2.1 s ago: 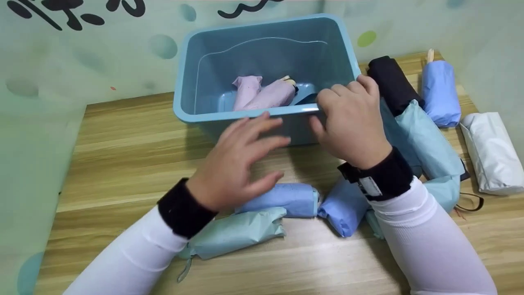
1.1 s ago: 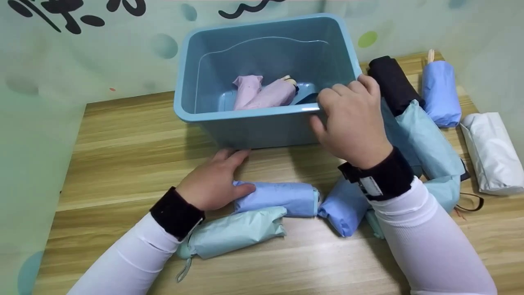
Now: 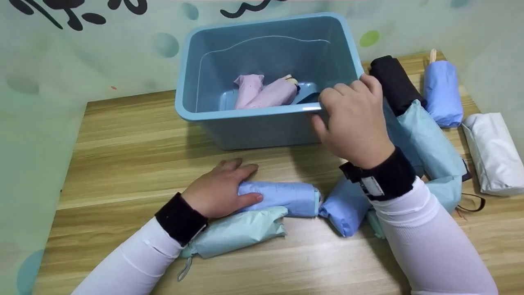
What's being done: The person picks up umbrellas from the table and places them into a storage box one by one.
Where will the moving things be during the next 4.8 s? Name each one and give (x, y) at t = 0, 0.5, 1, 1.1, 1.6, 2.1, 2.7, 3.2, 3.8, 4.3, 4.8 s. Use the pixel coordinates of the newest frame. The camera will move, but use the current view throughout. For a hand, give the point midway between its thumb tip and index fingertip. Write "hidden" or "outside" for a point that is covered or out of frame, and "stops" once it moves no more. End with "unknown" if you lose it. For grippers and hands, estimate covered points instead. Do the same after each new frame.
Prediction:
light blue folded umbrella: (276, 198) (277, 200) (275, 198) (275, 194) (275, 181) (270, 157) (255, 95) (230, 63) (220, 56) (223, 58) (224, 63)
left hand: (258, 176) (267, 191) (260, 190) (260, 188) (258, 179) (252, 158) (241, 108) (226, 73) (215, 63) (217, 62) (215, 58)

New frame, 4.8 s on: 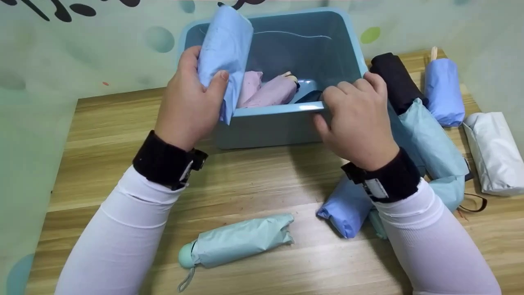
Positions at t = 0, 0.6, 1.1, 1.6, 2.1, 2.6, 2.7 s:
light blue folded umbrella: (223, 59) (234, 89) (241, 88) (243, 88) (235, 83) (233, 90) (233, 90)
left hand: (213, 53) (222, 67) (243, 84) (247, 95) (245, 82) (184, 58) (178, 59)

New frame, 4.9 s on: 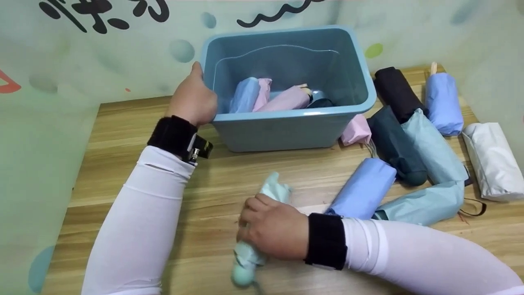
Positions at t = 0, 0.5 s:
mint green folded umbrella with round handle: (260, 230) (285, 208)
right hand: (249, 234) (264, 208)

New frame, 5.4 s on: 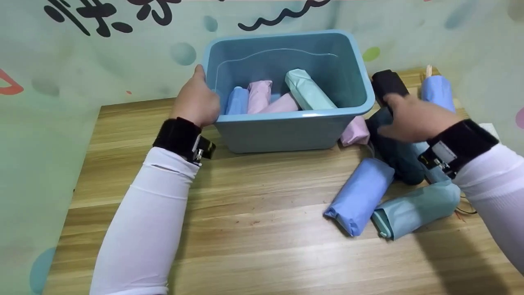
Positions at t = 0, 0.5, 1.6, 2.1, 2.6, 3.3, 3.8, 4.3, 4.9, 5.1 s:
dark teal folded umbrella: (395, 147) (393, 145) (391, 146) (395, 108) (405, 58) (332, 46) (325, 58) (322, 62) stops
right hand: (381, 106) (381, 128) (380, 126) (389, 88) (409, 41) (338, 26) (329, 42) (325, 48) (323, 52) (322, 52)

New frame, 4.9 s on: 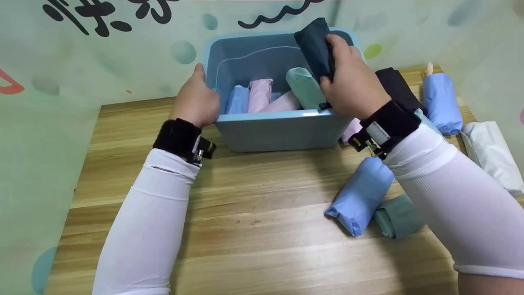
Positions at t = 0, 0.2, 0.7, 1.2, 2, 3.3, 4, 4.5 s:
dark teal folded umbrella: (322, 61) (321, 62) (319, 71) (314, 82) (311, 84) (292, 95) stops
right hand: (325, 49) (323, 49) (321, 58) (318, 67) (315, 72) (319, 58) (361, 54) (396, 68)

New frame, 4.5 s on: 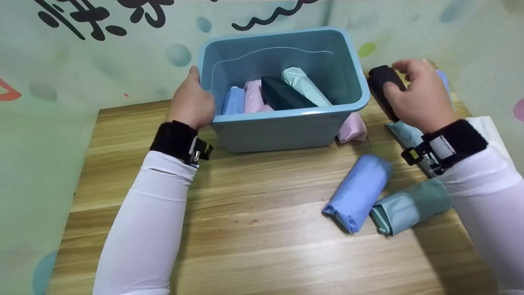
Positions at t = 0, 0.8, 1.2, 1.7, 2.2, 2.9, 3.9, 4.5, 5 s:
pale aqua folded umbrella: (415, 146) (415, 146) (415, 146) (416, 147) (416, 147) (414, 145) (359, 70) (292, 94) (301, 93)
right hand: (389, 67) (393, 102) (397, 104) (401, 111) (407, 113) (400, 120) (353, 49) (286, 84) (288, 82)

